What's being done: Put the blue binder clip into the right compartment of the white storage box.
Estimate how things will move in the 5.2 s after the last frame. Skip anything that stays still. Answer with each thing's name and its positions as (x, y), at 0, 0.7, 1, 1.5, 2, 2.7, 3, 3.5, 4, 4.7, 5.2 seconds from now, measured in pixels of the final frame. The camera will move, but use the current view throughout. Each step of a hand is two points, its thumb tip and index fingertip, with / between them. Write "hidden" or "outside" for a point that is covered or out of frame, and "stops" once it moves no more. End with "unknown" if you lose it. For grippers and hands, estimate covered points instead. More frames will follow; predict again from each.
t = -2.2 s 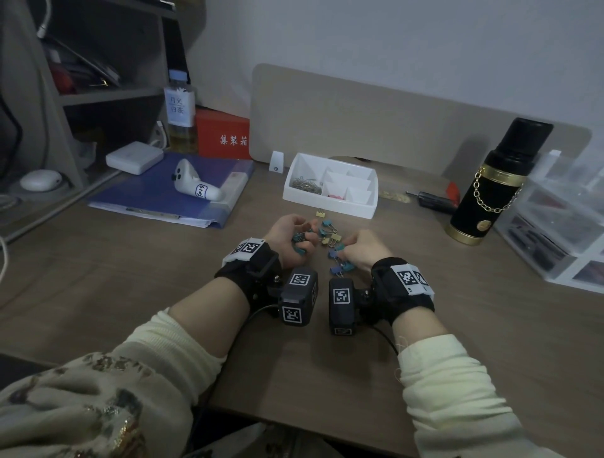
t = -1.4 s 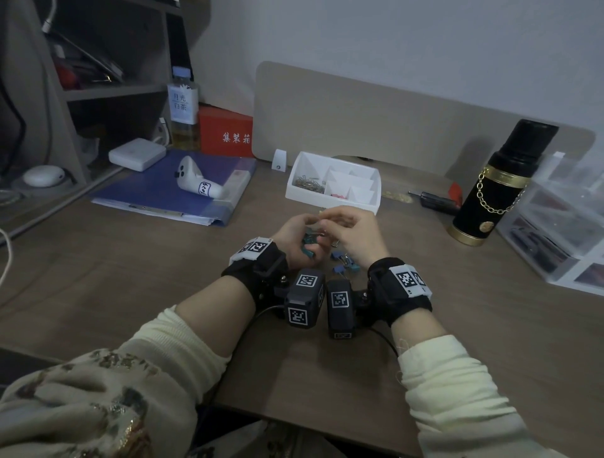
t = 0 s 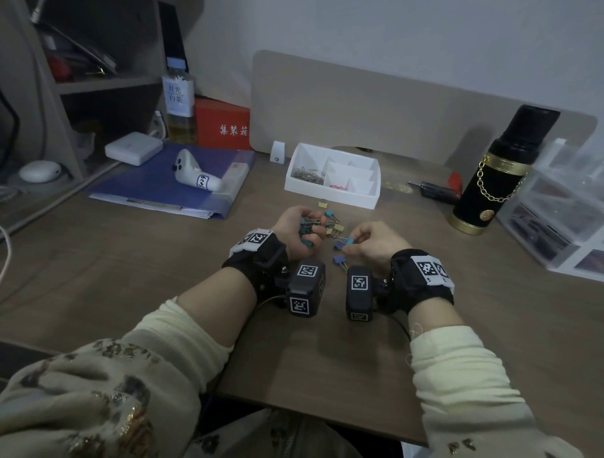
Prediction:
bunch of teal binder clips: (307, 232) (310, 234) (299, 220) (295, 203) (299, 194) (339, 169) (357, 166) (378, 167) (372, 167) (354, 189) (354, 189)
teal binder clip: (329, 214) (329, 214) (329, 214) (329, 212) (333, 211) (368, 174) hidden hidden hidden hidden hidden
left hand: (314, 214)/(317, 218) (322, 213)/(332, 217) (307, 206)/(306, 209) (300, 191)/(300, 191) (303, 182)/(306, 181) (338, 160)/(345, 159) (350, 151)/(359, 152) (378, 150)/(380, 164) (370, 155)/(379, 165) (354, 144)/(366, 157) (335, 143)/(348, 159)
right hand: (340, 249)/(346, 245) (325, 213)/(322, 206) (353, 204)/(346, 202) (321, 223)/(326, 206) (324, 222)/(330, 220) (361, 180)/(362, 178) (376, 173)/(366, 172) (381, 172)/(376, 173) (377, 175)/(371, 175) (365, 201)/(357, 194) (361, 192)/(360, 185)

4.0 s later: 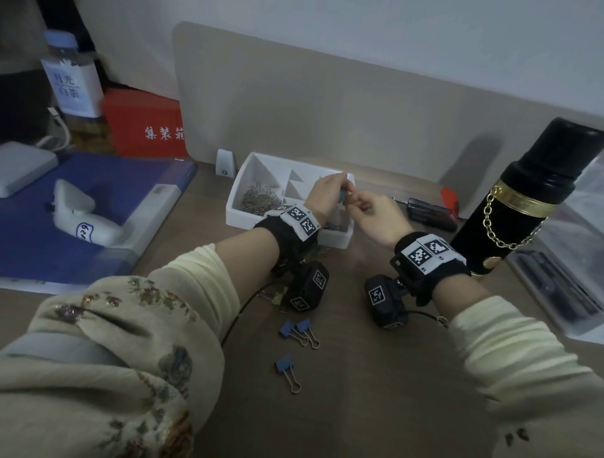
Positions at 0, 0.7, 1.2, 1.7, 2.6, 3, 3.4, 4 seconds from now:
bunch of teal binder clips: (343, 194) (322, 223) stops
left hand: (341, 176)/(352, 191) (318, 164)/(333, 185) (289, 165)/(307, 190) (257, 167)/(277, 192) (241, 221)/(264, 249) (244, 247)/(256, 262) (221, 249)/(231, 261) (214, 252)/(221, 264)
right hand: (350, 206)/(342, 203) (330, 249)/(321, 236) (326, 233)/(326, 221) (278, 263)/(273, 236) (280, 305)/(278, 295) (275, 291)/(269, 292) (247, 306)/(268, 284) (263, 302)/(263, 304)

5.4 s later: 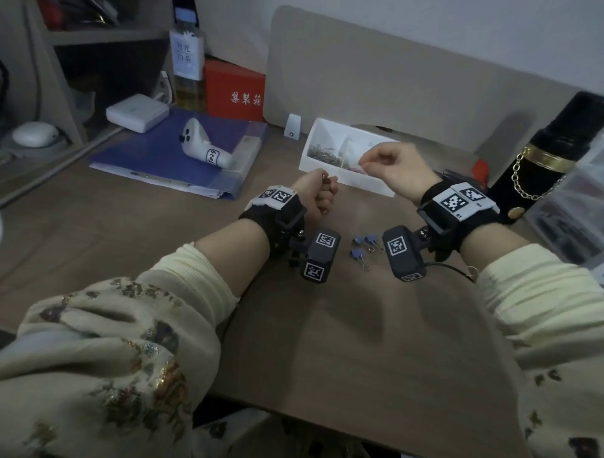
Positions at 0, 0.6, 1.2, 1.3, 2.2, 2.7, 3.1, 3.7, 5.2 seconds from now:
left hand: (328, 183)/(330, 180) (346, 121)/(355, 130) (353, 102)/(366, 104) (355, 97)/(370, 98) (362, 108)/(378, 124) (357, 122)/(368, 133) (353, 130)/(364, 138) stops
right hand: (363, 166)/(358, 165) (393, 148)/(387, 148) (379, 153)/(374, 150) (376, 155)/(370, 152) (372, 157)/(366, 163) (365, 169)/(363, 169) (352, 171)/(352, 175) (359, 173)/(363, 171) (393, 150)/(385, 148)

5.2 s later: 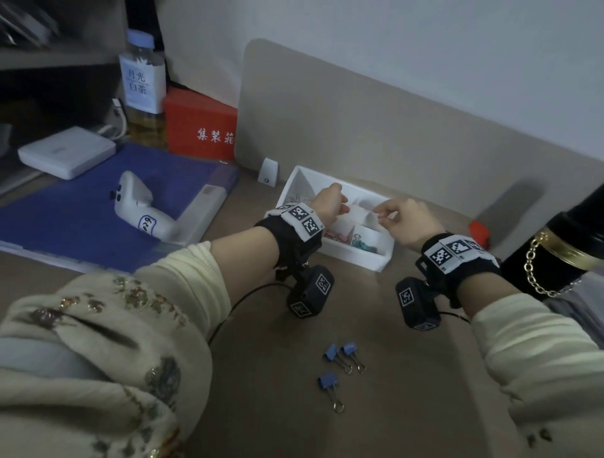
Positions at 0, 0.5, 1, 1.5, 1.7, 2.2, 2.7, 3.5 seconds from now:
blue binder clip: (328, 382) (328, 382) (328, 382) (328, 382) (328, 382) (328, 382) (371, 369) hidden
blue binder clip: (331, 353) (331, 353) (331, 353) (339, 335) (344, 330) (374, 294) (388, 275) (363, 182)
blue binder clip: (349, 349) (349, 349) (349, 349) (349, 334) (355, 330) (388, 291) (402, 273) (375, 179)
left hand: (337, 186)/(348, 201) (341, 238)/(347, 246) (329, 272)/(338, 298) (334, 286)/(338, 297) (336, 286)/(339, 297) (344, 313)/(345, 312) (367, 354)/(365, 343) (342, 190)/(331, 188)
right hand: (382, 216)/(373, 211) (351, 313)/(358, 304) (316, 373)/(320, 322) (334, 347)/(335, 335) (338, 340)/(342, 329) (370, 305)/(369, 298) (383, 286)/(383, 282) (359, 188)/(358, 184)

